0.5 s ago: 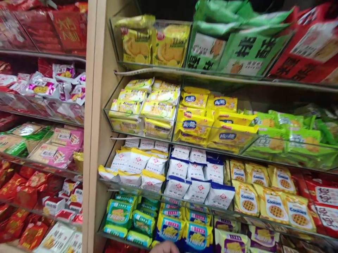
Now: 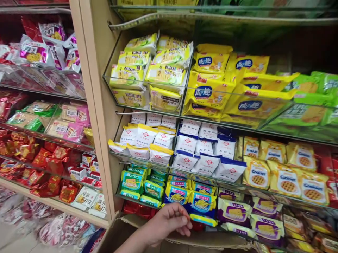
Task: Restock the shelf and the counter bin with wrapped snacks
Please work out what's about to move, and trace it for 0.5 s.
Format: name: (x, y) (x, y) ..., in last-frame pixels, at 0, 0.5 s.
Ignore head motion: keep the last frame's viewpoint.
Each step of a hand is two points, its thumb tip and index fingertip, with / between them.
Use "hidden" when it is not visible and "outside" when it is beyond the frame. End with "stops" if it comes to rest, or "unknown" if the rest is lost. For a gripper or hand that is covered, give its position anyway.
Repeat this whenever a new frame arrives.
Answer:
left hand: (189, 219)/(188, 221) (180, 201)/(190, 215)

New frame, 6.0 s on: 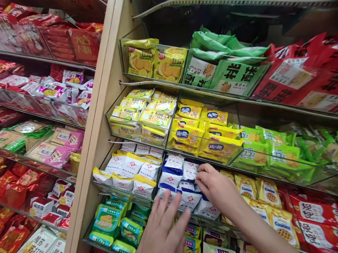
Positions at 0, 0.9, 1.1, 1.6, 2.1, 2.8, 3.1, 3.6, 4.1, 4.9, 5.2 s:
white snack packet with blue edges: hidden hidden hidden (211, 186) (211, 186) (237, 188) (235, 189) (216, 183) (225, 201) stops
right hand: (198, 178)/(198, 183) (200, 188)/(198, 177) (200, 181)/(197, 174) (200, 208)/(200, 188) (215, 197)/(211, 181) (241, 178)/(238, 175) (236, 175)/(231, 174) (212, 181)/(210, 173) (212, 194)/(212, 180) (205, 190)/(206, 171) (190, 183)/(193, 164)

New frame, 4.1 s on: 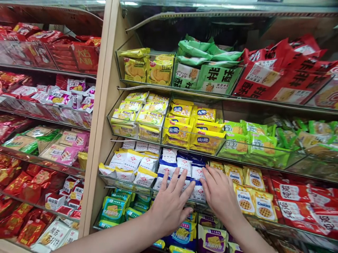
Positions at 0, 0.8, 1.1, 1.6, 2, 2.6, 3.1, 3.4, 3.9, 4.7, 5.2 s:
white snack packet with blue edges: (184, 167) (184, 167) (184, 167) (184, 169) (190, 163) (216, 175) (218, 181) (217, 181) (218, 166) (182, 166) (183, 167)
left hand: (195, 210)/(196, 183) (185, 207)/(188, 183) (181, 206)/(185, 183) (183, 207)/(186, 183) (184, 207)/(185, 183) (192, 186)/(186, 161) (186, 192)/(185, 163) (186, 190)/(189, 171) (188, 187)/(187, 163) (177, 192)/(180, 173) (181, 193)/(184, 174)
right hand: (201, 181)/(202, 169) (195, 177)/(196, 162) (183, 172)/(186, 156) (184, 168)/(184, 165) (196, 165)/(195, 157) (223, 178)/(224, 170) (224, 185)/(226, 177) (223, 186)/(225, 177) (223, 171)/(226, 162) (186, 161)/(184, 159) (196, 184)/(196, 166)

